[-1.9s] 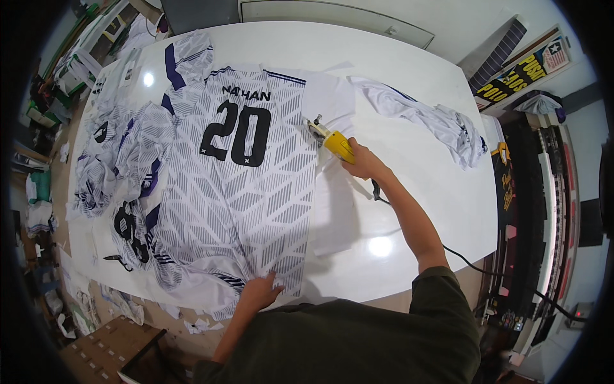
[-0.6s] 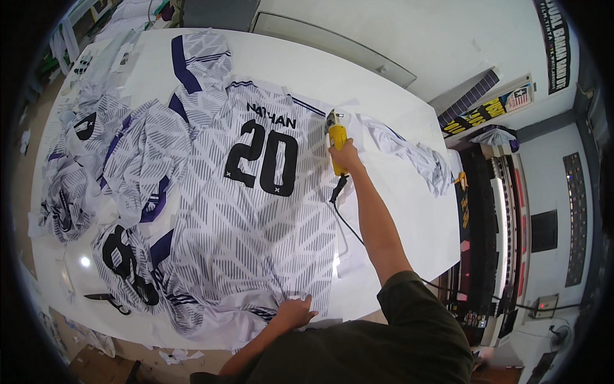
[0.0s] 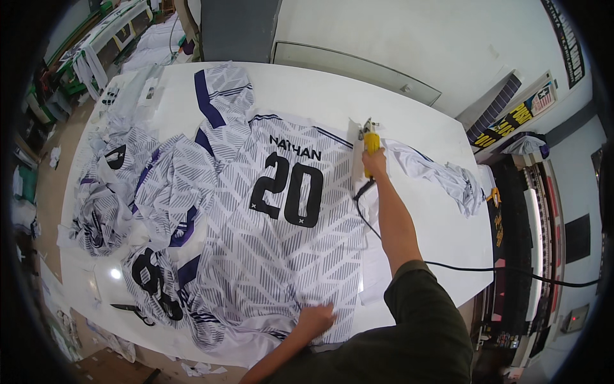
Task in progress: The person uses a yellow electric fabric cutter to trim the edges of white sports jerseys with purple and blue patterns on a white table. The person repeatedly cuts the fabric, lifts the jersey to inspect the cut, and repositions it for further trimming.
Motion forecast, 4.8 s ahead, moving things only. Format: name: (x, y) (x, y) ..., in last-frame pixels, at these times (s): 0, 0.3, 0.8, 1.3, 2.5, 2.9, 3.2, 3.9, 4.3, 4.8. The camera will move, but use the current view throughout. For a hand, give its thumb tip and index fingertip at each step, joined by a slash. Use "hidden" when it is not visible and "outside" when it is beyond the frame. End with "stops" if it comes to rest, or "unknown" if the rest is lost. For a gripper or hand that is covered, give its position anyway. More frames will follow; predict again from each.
yellow electric fabric cutter: (371, 141) (404, 213) (419, 316) (377, 327) (372, 274) (370, 256) (379, 265) (371, 255) (363, 243) (358, 223)
jersey panel printed NATHAN 20: (280, 228) (281, 235) (268, 265) (249, 267) hidden (243, 259) (243, 260) (244, 261) (244, 259) (247, 258)
plain white fabric offcut strip: (372, 245) (380, 252) (395, 328) hidden hidden hidden hidden hidden hidden hidden
left hand: (338, 317)/(328, 308) (343, 284)/(336, 254) (308, 297)/(297, 265) (279, 323)/(277, 279) unknown
right hand: (364, 152)/(379, 151) (396, 226)/(407, 223) (410, 329)/(423, 321) (374, 344)/(386, 332) (369, 292)/(381, 284) (369, 275)/(380, 266) (384, 281)/(392, 266) (377, 272)/(384, 257) (365, 261)/(376, 247) (354, 241)/(367, 232)

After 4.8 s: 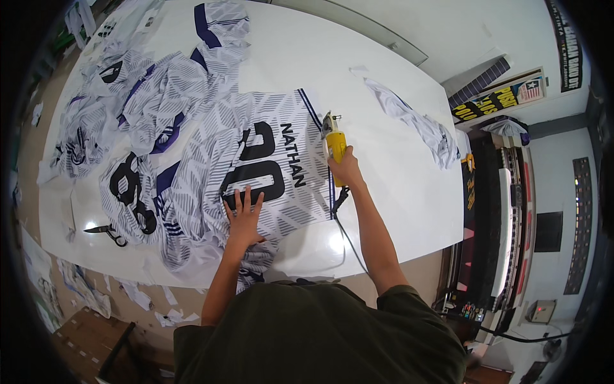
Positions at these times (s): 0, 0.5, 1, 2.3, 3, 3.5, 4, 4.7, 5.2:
yellow electric fabric cutter: (336, 143) (342, 155) (341, 143) (337, 115) (384, 198) (395, 216) (408, 224) (417, 222) (403, 204)
jersey panel printed NATHAN 20: (225, 170) (220, 175) (220, 174) (223, 176) (104, 207) (133, 209) stops
patterned sleeve with purple cuff: hidden hidden hidden hidden hidden hidden (302, 246) (351, 176) (285, 87)
patterned sleeve with purple cuff: (173, 228) (173, 228) (173, 228) (173, 228) (173, 228) (227, 229) (286, 149) (273, 136) (209, 176)
left hand: (264, 243)/(262, 194) (256, 247)/(257, 199) (252, 249)/(254, 200) (257, 226)/(259, 205) unknown
right hand: (331, 159)/(344, 153) (339, 171)/(352, 163) (340, 161)/(352, 149) (338, 132)/(347, 123) (381, 208)/(384, 206) (391, 225)/(394, 223) (405, 233)/(406, 232) (413, 231)/(415, 229) (399, 216)/(402, 210)

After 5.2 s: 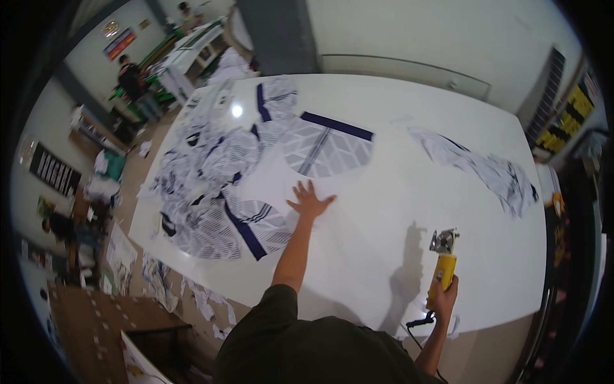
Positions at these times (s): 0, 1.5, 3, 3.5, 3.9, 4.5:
yellow electric fabric cutter: (445, 267) (381, 308) (373, 227) (369, 197) (366, 176) (445, 234)
patterned sleeve with purple cuff: (326, 150) (324, 232) (319, 234) (318, 235) (318, 234) (342, 268)
patterned sleeve with purple cuff: (257, 221) (237, 230) (238, 233) (237, 234) (238, 233) (294, 202)
left hand: (335, 199)/(308, 181) (293, 281)/(289, 238) (294, 283)/(290, 241) (295, 284)/(290, 241) (297, 283)/(291, 242) (364, 260)/(378, 227)
right hand: (436, 281)/(445, 275) (373, 326)/(389, 319) (370, 244)/(385, 237) (366, 213)/(381, 206) (365, 192)/(379, 182) (438, 249)/(446, 248)

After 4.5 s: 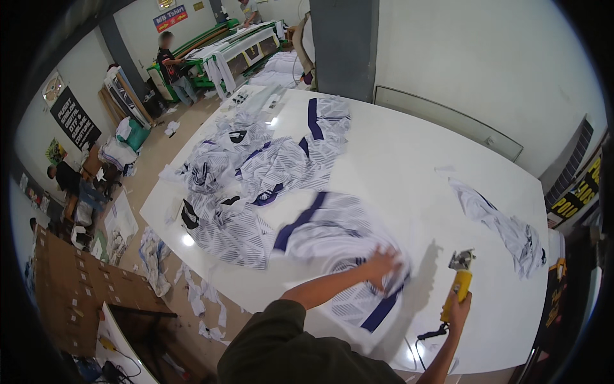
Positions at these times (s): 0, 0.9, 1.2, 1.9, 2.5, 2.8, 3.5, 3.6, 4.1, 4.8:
yellow electric fabric cutter: (461, 281) (460, 312) (445, 311) (372, 350) (378, 333) (379, 327) (385, 306) (386, 301) (393, 305) (420, 347)
patterned sleeve with purple cuff: (360, 298) (394, 258) (379, 258) (350, 263) (324, 265) (323, 265) (326, 266) (325, 265) (325, 264) (339, 260)
patterned sleeve with purple cuff: (324, 226) (356, 161) (358, 158) (358, 161) (358, 165) (358, 165) (358, 165) (358, 165) (358, 165) (406, 193)
left hand: (382, 294)/(401, 265) (396, 229)/(386, 207) (368, 278)/(366, 243) unknown
right hand: (454, 293)/(459, 294) (452, 322)/(457, 321) (434, 324)/(445, 319) (361, 363)/(381, 357) (368, 348)/(388, 341) (369, 343)/(386, 337) (374, 321)/(391, 318) (376, 316)/(392, 314) (383, 319)/(401, 315) (409, 356)/(422, 353)

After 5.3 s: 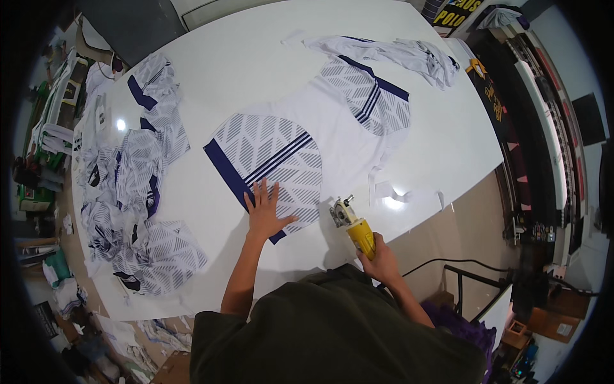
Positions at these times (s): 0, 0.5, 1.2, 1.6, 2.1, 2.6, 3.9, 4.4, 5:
yellow electric fabric cutter: (359, 232) (342, 264) (328, 244) (329, 220) (334, 184) (328, 155) (285, 116) (265, 114) (247, 111)
patterned sleeve with purple cuff: (269, 168) (267, 170) (264, 173) (264, 174) (264, 174) (264, 174) (264, 175) (259, 185) (254, 197)
right hand: (361, 253)/(374, 235) (339, 282)/(355, 268) (324, 263)/(341, 253) (323, 239)/(340, 232) (331, 205)/(346, 195) (333, 175)/(344, 161) (304, 126)/(300, 109) (283, 123)/(278, 106) (262, 122)/(262, 103)

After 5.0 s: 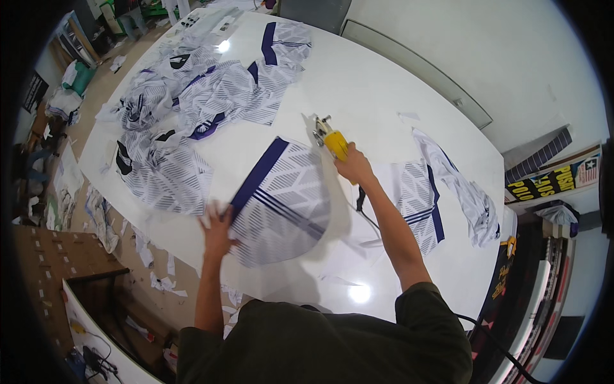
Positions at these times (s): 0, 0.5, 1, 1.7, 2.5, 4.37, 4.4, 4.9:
yellow electric fabric cutter: (335, 143) (348, 241) (338, 232) (325, 199) (321, 185) (409, 296) (408, 293) (411, 270)
patterned sleeve with purple cuff: (280, 206) (251, 218) (249, 223) (250, 222) (254, 222) hidden hidden hidden
patterned sleeve with purple cuff: (419, 208) (419, 208) (419, 208) (419, 208) (419, 208) (350, 175) (336, 167) (350, 212)
left hand: (237, 241)/(227, 206) (256, 255)/(242, 211) (251, 259)/(242, 213) (253, 258)/(244, 214) (259, 258)/(247, 214) (276, 152)/(282, 128) (267, 140)/(272, 117) (358, 224)/(374, 198)
right hand: (338, 162)/(350, 148) (350, 259)/(361, 244) (340, 253)/(351, 239) (327, 219)/(340, 206) (316, 202)/(334, 193) (399, 301)/(403, 301) (400, 300)/(404, 300) (402, 281)/(409, 278)

